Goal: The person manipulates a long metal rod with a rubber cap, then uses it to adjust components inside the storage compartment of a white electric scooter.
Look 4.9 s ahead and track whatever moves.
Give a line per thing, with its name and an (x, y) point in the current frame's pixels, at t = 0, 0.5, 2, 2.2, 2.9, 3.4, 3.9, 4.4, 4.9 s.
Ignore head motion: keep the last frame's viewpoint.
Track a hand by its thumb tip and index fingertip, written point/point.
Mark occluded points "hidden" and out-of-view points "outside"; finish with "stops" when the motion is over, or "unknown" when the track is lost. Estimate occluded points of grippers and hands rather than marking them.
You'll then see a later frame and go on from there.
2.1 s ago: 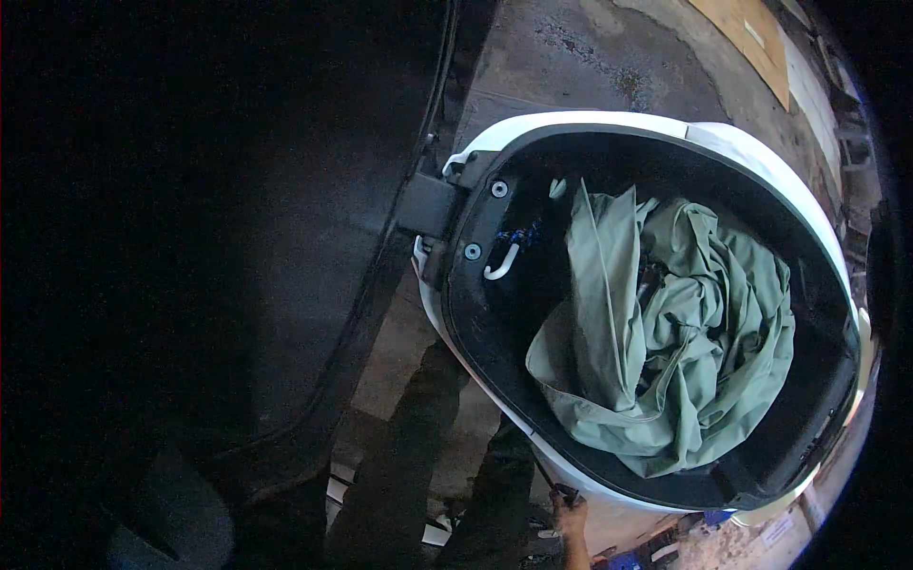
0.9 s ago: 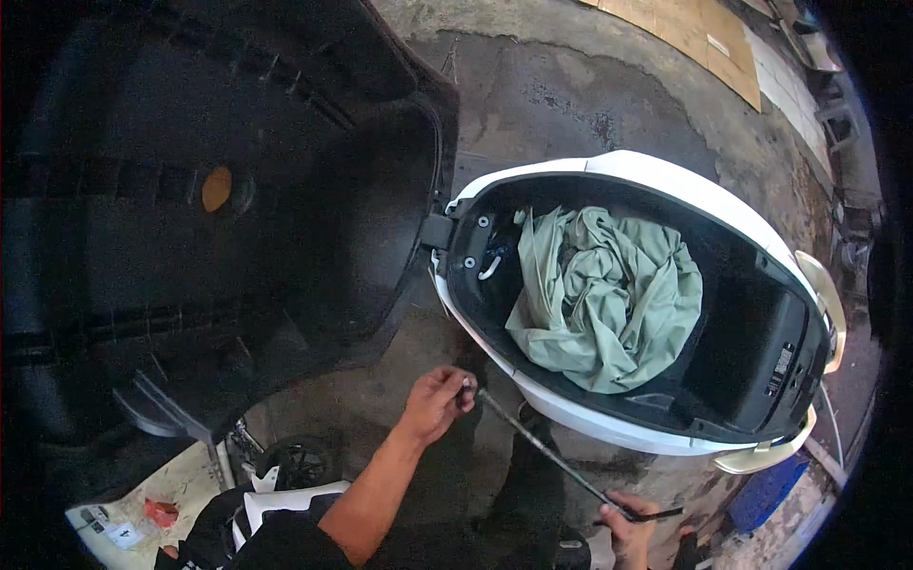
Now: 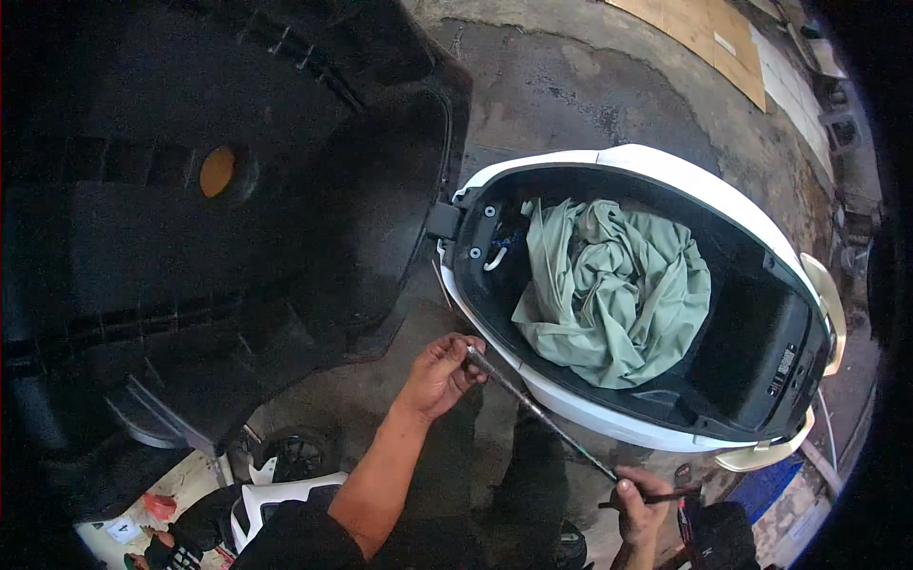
metal T-handle socket wrench: (549, 423) (576, 348) (524, 195) (503, 188) (516, 209) (500, 210) (498, 221) (499, 215) (511, 205)
small silver bolt: (471, 349) (503, 255) hidden hidden hidden hidden hidden hidden hidden
left hand: (457, 342)/(475, 346) (499, 271)/(513, 269) (511, 223)/(491, 204) (501, 202)/(498, 184) (497, 215)/(495, 204) (500, 215)/(493, 206) (503, 216)/(500, 204) (500, 216)/(498, 207) (507, 212)/(504, 202)
right hand: (625, 481)/(627, 469) (630, 441)/(637, 420) (508, 166)/(503, 188) (535, 180)/(499, 175) (491, 216)/(495, 171) (491, 207)/(506, 190) (520, 214)/(527, 162) (504, 219)/(521, 176) (558, 197)/(531, 145)

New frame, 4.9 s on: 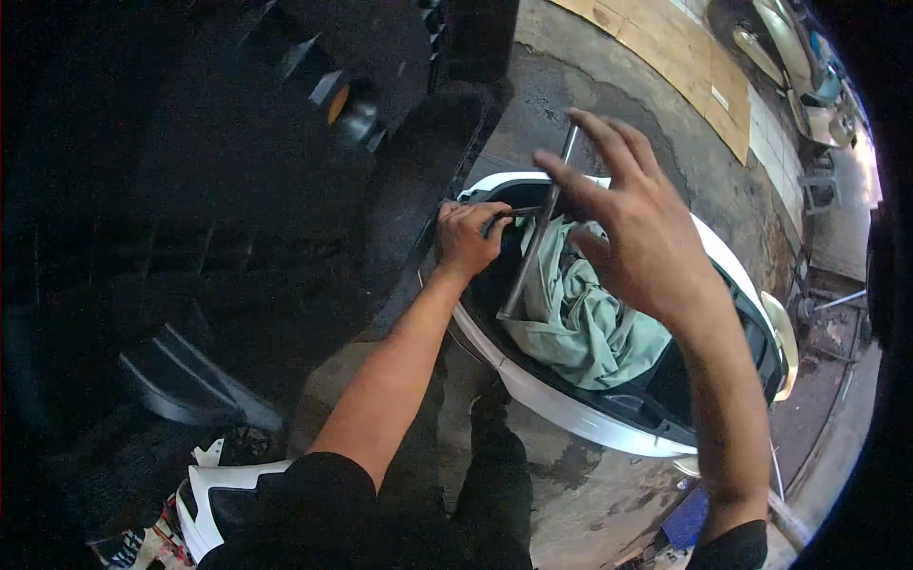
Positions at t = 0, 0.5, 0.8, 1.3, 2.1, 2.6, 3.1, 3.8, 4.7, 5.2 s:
metal T-handle socket wrench: (522, 212) (538, 214) (523, 222) (523, 215) (530, 216) (529, 216) (516, 212) (510, 221) (535, 208) (616, 335)
left hand: (505, 219)/(505, 209) (510, 220)/(505, 211) (506, 219)/(504, 211) (508, 221)/(501, 211) (507, 219)/(505, 212) (506, 222)/(504, 212) (505, 223)/(502, 214) (504, 220)/(503, 210) (459, 313)/(464, 303) (491, 335)/(492, 331)
right hand: (583, 212)/(569, 164) (577, 198)/(589, 210) (554, 233)/(578, 223) (557, 224)/(559, 202) (571, 190)/(578, 197) (569, 194)/(581, 181) (536, 220)/(573, 238) (531, 209)/(537, 190) (559, 218)/(564, 213) (690, 367)/(686, 361)

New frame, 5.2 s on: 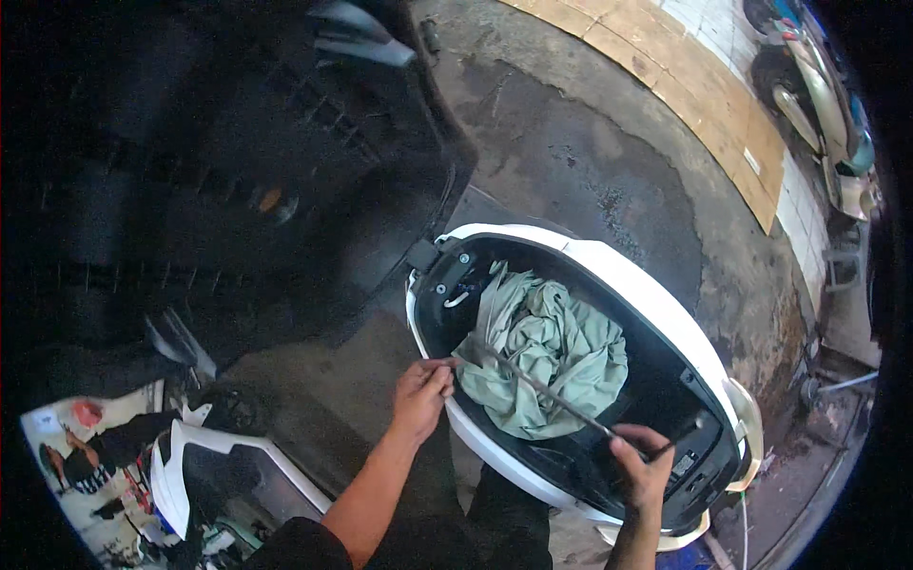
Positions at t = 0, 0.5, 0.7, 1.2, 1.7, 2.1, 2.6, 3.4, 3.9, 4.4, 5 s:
metal T-handle socket wrench: (549, 393) (535, 400) (523, 397) (512, 378) (518, 378) (524, 374) (502, 338) (436, 350) (421, 313) (436, 315) (432, 306)
small silver bolt: hidden (443, 350) (441, 345) (435, 326) (448, 322) (456, 310) hidden hidden hidden hidden hidden
left hand: (442, 368)/(444, 364) (430, 344)/(444, 348) (426, 338)/(442, 340) (423, 323)/(439, 324) (436, 320)/(449, 317) (451, 313)/(464, 312) (455, 303)/(473, 301) (440, 317)/(462, 308) (431, 310)/(423, 295) (440, 319)/(435, 299) (448, 310)/(445, 290)
right hand: (614, 441)/(618, 433) (619, 450)/(620, 438) (603, 440)/(611, 431) (596, 427)/(593, 426) (591, 439)/(597, 431) (571, 427)/(581, 418) (513, 366)/(515, 349) (420, 345)/(428, 313) (409, 320)/(399, 295) (439, 328)/(432, 310) (428, 309)/(423, 291)

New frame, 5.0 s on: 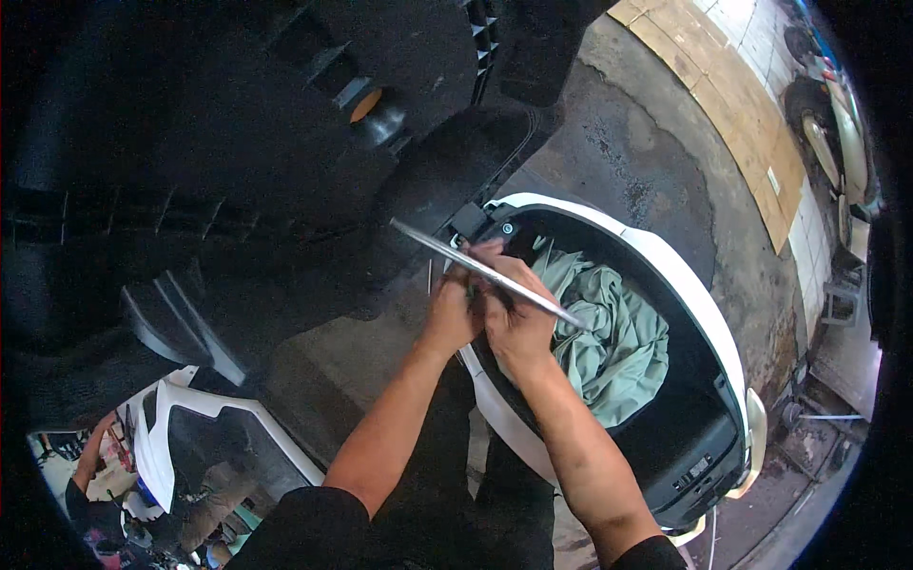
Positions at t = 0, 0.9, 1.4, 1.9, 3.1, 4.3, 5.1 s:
metal T-handle socket wrench: (484, 278) (482, 282) (485, 283) (475, 274) (634, 296) (654, 373) (455, 551)
left hand: (497, 283)/(495, 261) (476, 278)/(478, 262) (486, 286)/(487, 276) (471, 290)/(475, 260) (546, 282)/(511, 259) (591, 242)/(567, 229) (425, 482)/(412, 493)
right hand: (485, 282)/(483, 260) (479, 280)/(500, 275) (488, 286)/(505, 290) (479, 285)/(479, 268) (574, 450)/(582, 446) (545, 438)/(554, 441) (552, 426)/(564, 425)

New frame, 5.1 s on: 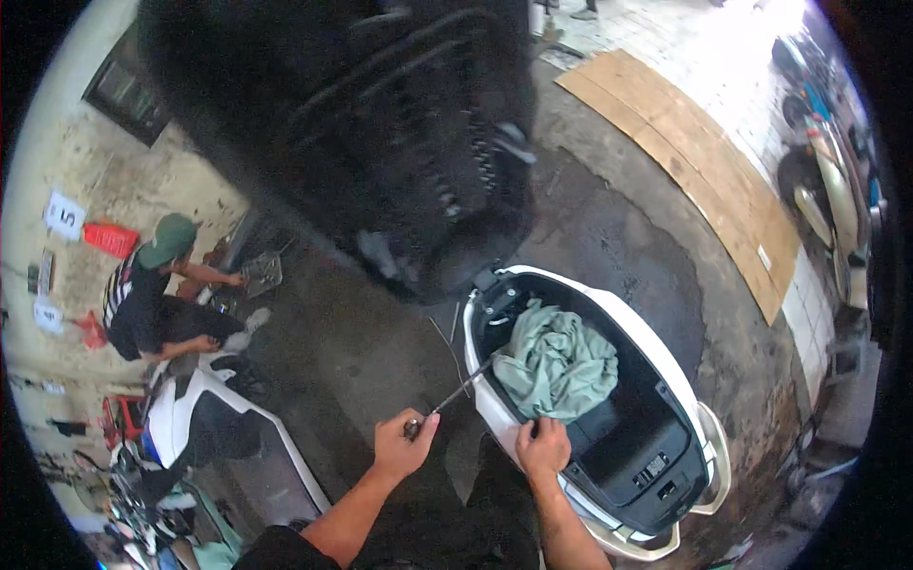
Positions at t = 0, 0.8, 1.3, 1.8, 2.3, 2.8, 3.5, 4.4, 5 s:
metal T-handle socket wrench: (451, 396) (282, 403) (411, 348) (422, 284) (427, 272) stops
green-handled screwdriver: hidden (464, 293) (464, 293) (464, 293) (481, 279) (470, 294) (488, 306) (389, 394) (371, 376)
brown hinged scooter seat: (378, 142) (378, 142) (378, 142) (378, 142) (378, 142) (378, 142) (378, 142) (378, 142) (489, 137)
left hand: (433, 417)/(421, 429) (357, 439)/(359, 443) (401, 485)/(394, 476) (412, 477)/(403, 474) (411, 477)/(401, 476) (408, 478)/(403, 479) (409, 479)/(405, 480) (403, 403)/(391, 379) (387, 394)/(384, 394)
right hand: (529, 424)/(539, 426) (391, 435)/(388, 434) (465, 350)/(479, 356) (464, 272)/(468, 281) (486, 294)/(493, 290) (478, 289)/(475, 290) (491, 300)/(499, 300) (398, 406)/(412, 397) outside

